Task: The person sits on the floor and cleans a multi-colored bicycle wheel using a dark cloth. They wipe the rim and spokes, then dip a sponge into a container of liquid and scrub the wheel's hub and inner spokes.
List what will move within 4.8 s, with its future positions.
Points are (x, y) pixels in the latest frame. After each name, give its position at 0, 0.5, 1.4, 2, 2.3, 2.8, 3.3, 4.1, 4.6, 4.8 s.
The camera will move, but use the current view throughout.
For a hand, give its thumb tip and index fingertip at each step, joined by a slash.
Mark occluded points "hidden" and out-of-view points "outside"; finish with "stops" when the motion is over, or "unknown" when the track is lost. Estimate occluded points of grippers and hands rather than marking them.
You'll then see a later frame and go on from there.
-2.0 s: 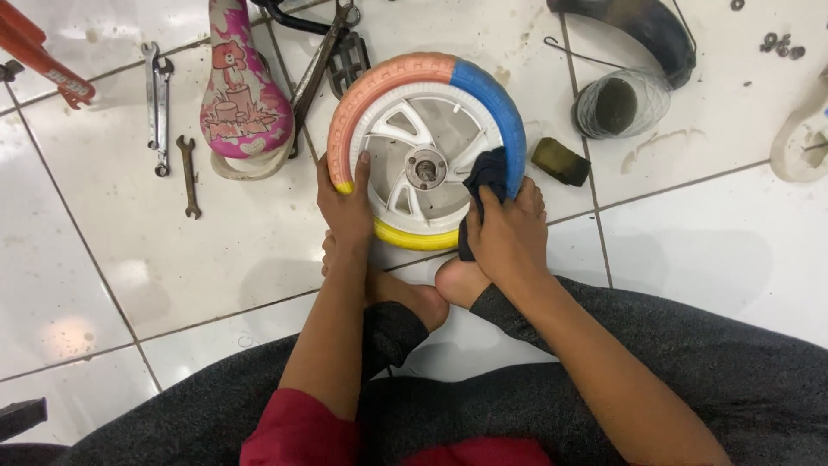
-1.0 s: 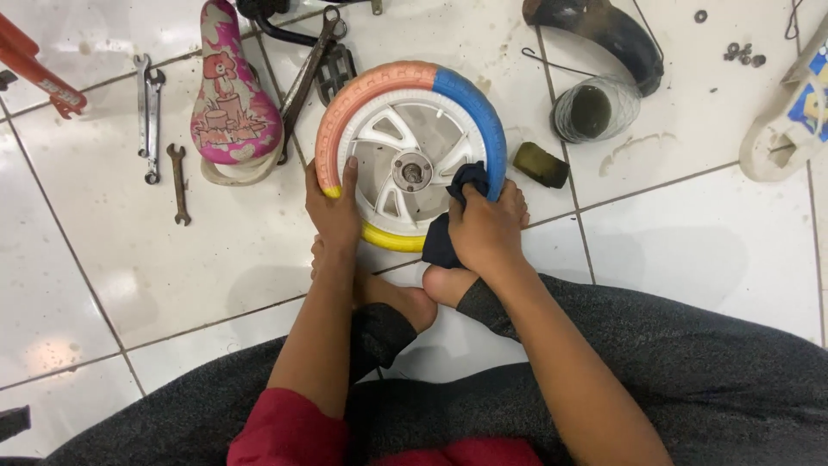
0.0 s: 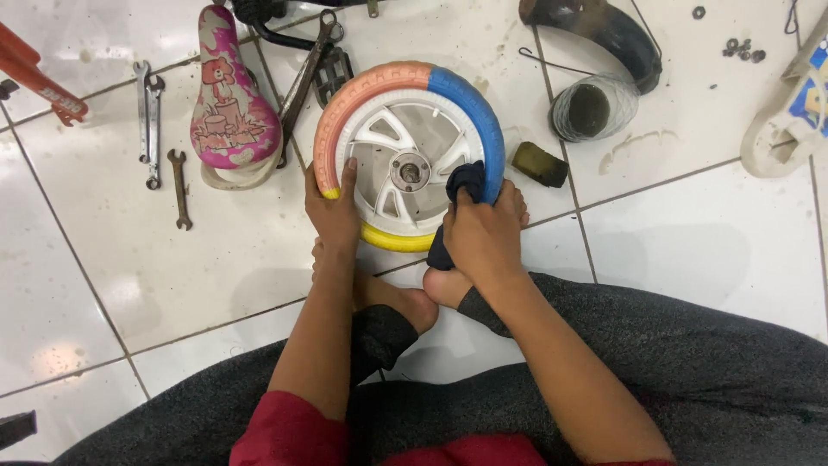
dark cloth: (461, 194) (439, 194) (473, 197) (469, 189) (462, 220) (431, 231) (432, 228) (398, 240) (416, 233) (431, 250)
right hand: (452, 207)/(462, 193) (430, 211)/(433, 185) (483, 204)/(486, 186) (476, 209)/(477, 186) (469, 228)/(469, 211) (439, 258)/(433, 238) (463, 216)/(474, 204) (407, 262)/(404, 240) (424, 257)/(424, 242) (441, 247)/(440, 236)

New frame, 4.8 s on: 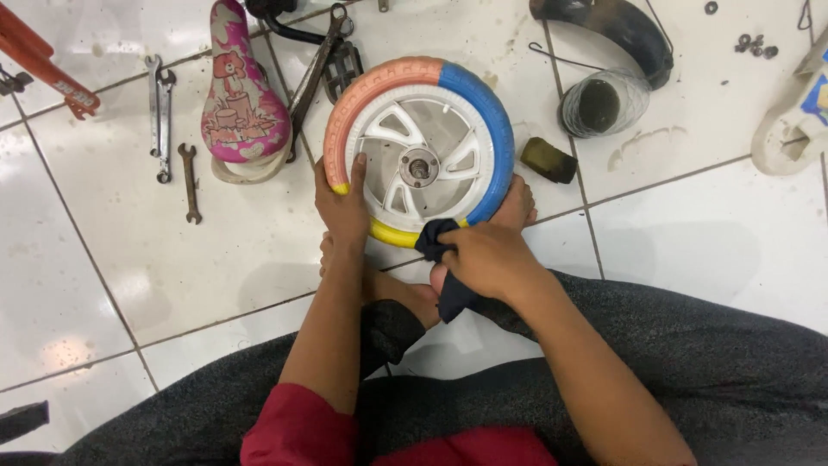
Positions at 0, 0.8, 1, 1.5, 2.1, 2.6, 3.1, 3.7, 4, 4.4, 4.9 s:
dark cloth: (440, 246) (474, 184) (454, 209) (478, 176) (479, 179) (464, 139) (391, 131) (374, 88) (504, 110) (511, 105) (490, 120)
left hand: (361, 154)/(333, 150) (364, 156)/(336, 151) (362, 156)/(337, 152) (362, 154)/(334, 151) (363, 156)/(335, 152) (375, 162)/(336, 151) (341, 160)/(335, 152) (336, 158)/(338, 153) stops
right hand: (450, 243)/(449, 232) (471, 198)/(490, 186) (450, 214)/(453, 188) (467, 204)/(481, 178) (487, 194)/(496, 167) (464, 143)/(477, 121) (373, 162)/(378, 148) (375, 132)/(373, 117) (507, 129)/(513, 118) (513, 122)/(517, 97) (495, 146)/(500, 125)

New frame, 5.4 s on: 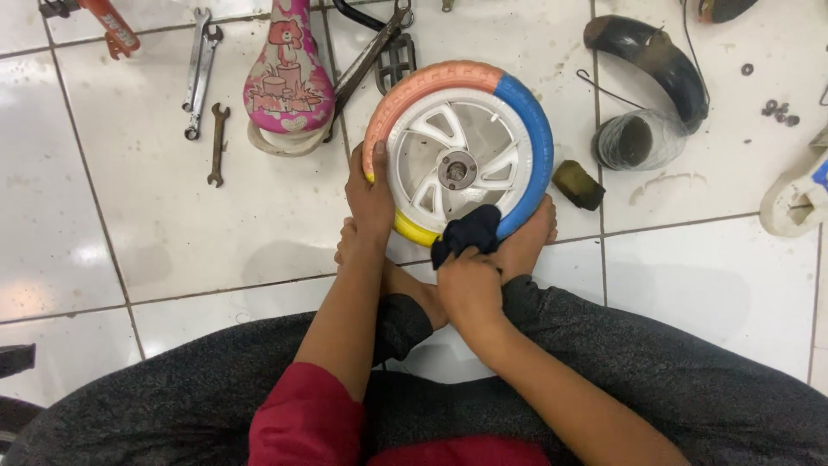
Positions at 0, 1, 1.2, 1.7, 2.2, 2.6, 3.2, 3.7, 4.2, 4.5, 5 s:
multi-colored bicycle wheel: (458, 157) (456, 156) (457, 156) (462, 151) (460, 151) (460, 153) (457, 150) (508, 109) (495, 163) (507, 151) (571, 160)
dark cloth: (467, 234) (445, 221) (422, 212) (408, 144) (395, 176) (437, 227) (498, 206) (557, 164) (546, 184) (543, 161) (776, 142)
left hand: (376, 138)/(372, 136) (356, 142)/(377, 148) (352, 151)/(359, 147) (356, 154)/(364, 149) (363, 146)/(375, 138) (363, 144)/(369, 140) (387, 143)/(381, 130) (498, 195)/(471, 134) (511, 230)/(509, 201) (417, 129)/(377, 89) (498, 169)/(450, 107)
right hand: (460, 261)/(464, 271) (445, 243)/(447, 244) (424, 228)/(424, 228) (383, 165)/(403, 154) (382, 205)/(390, 187) (458, 259)/(459, 259) (482, 222)/(495, 194) (585, 162)/(571, 146) (543, 177)/(543, 165) (594, 178)/(583, 156) (727, 187)/(716, 156)

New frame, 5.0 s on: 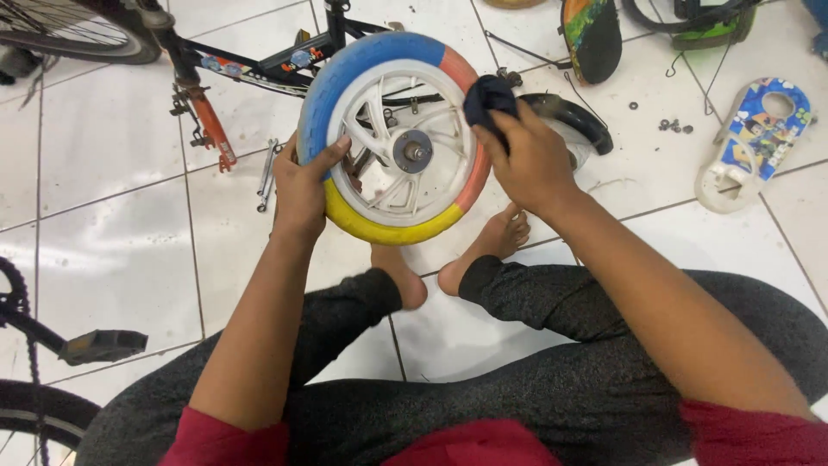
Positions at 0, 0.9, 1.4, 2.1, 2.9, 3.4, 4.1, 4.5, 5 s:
multi-colored bicycle wheel: (399, 140) (434, 218) (429, 185) (393, 180) (399, 175) (400, 172) stops
dark cloth: (490, 104) (481, 202) (500, 215) (487, 214) stops
olive-green sponge: (523, 204) (523, 204) (523, 204) (513, 220) (526, 182) (559, 174) (540, 187) (544, 181) (560, 176)
left hand: (346, 142)/(332, 128) (407, 210)/(391, 210) (404, 177)/(386, 177) (364, 178)/(348, 172) (377, 179)/(356, 166) (378, 177)/(359, 159) stops
right hand: (477, 130)/(486, 123) (490, 223)/(477, 210) (498, 237)/(497, 221) (530, 192)/(541, 200) (534, 178)/(536, 184) (564, 182)/(565, 166) (563, 183)/(551, 187) (565, 177)/(555, 181) (566, 177)/(564, 168)

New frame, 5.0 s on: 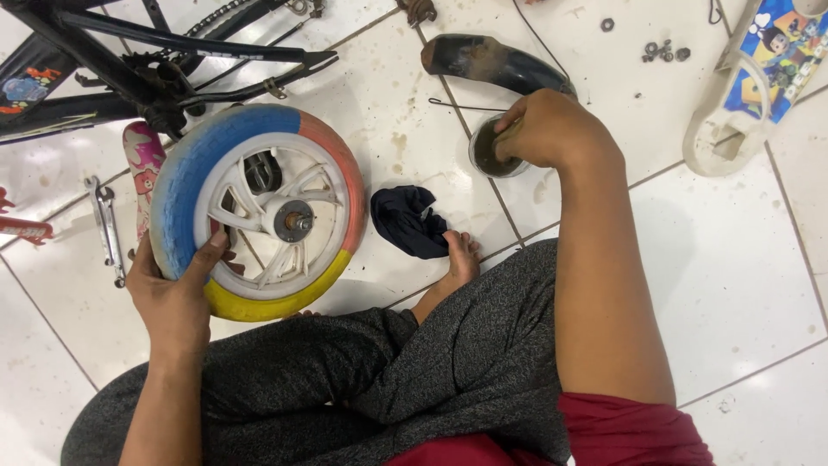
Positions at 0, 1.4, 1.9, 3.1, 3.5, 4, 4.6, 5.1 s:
multi-colored bicycle wheel: (260, 212) (258, 216) (256, 221) (260, 221) (266, 221) (274, 231) (285, 247) (288, 242)
olive-green sponge: (506, 135) (508, 130) hidden hidden hidden (381, 174) (315, 208) (304, 203)
left hand: (218, 242)/(184, 218) (216, 245)/(180, 224) (209, 249)/(177, 227) (209, 244)/(185, 228) (216, 249)/(190, 230) (234, 246)/(212, 244) (212, 239)/(232, 232) (217, 240)/(236, 227)
right hand: (505, 159)/(503, 139) (508, 157)/(508, 135) (503, 151)/(516, 171) (496, 153)/(517, 172) (483, 142)/(511, 168) (382, 168)/(389, 172) (300, 220)/(313, 206) (277, 200)/(294, 188)

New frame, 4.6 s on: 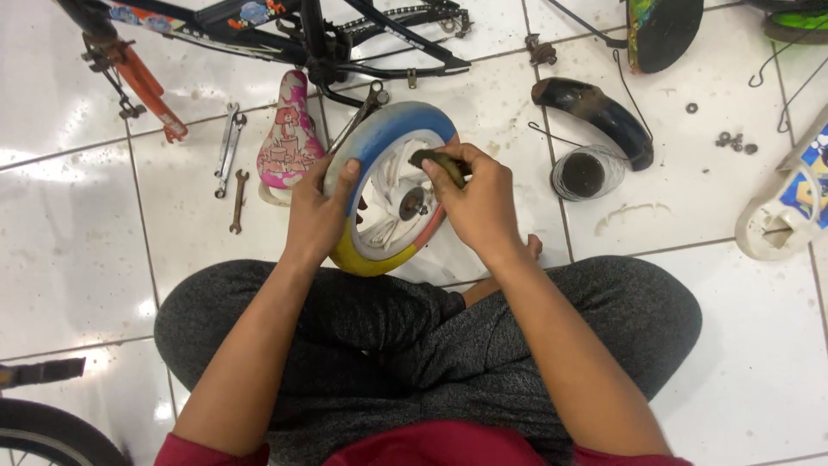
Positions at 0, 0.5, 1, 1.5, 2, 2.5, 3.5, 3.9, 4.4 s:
olive-green sponge: (437, 163) (421, 160) (428, 142) (358, 201) (385, 189) (376, 242) (386, 242) (414, 220) (400, 218)
left hand: (350, 158)/(350, 164) (351, 161)/(352, 163) (333, 148)/(349, 152) (330, 149)/(351, 169) (348, 148)/(345, 158) (341, 141)/(339, 162) (350, 144)/(345, 163) (345, 138)/(344, 158) (343, 138)/(344, 162)
right hand: (429, 166)/(436, 160) (409, 147)/(418, 145) (420, 136)/(429, 132) (361, 216)/(356, 213) (371, 194)/(378, 175) (385, 249)/(377, 253) (400, 244)/(389, 239) (411, 224)/(413, 219) (398, 229)/(403, 220)

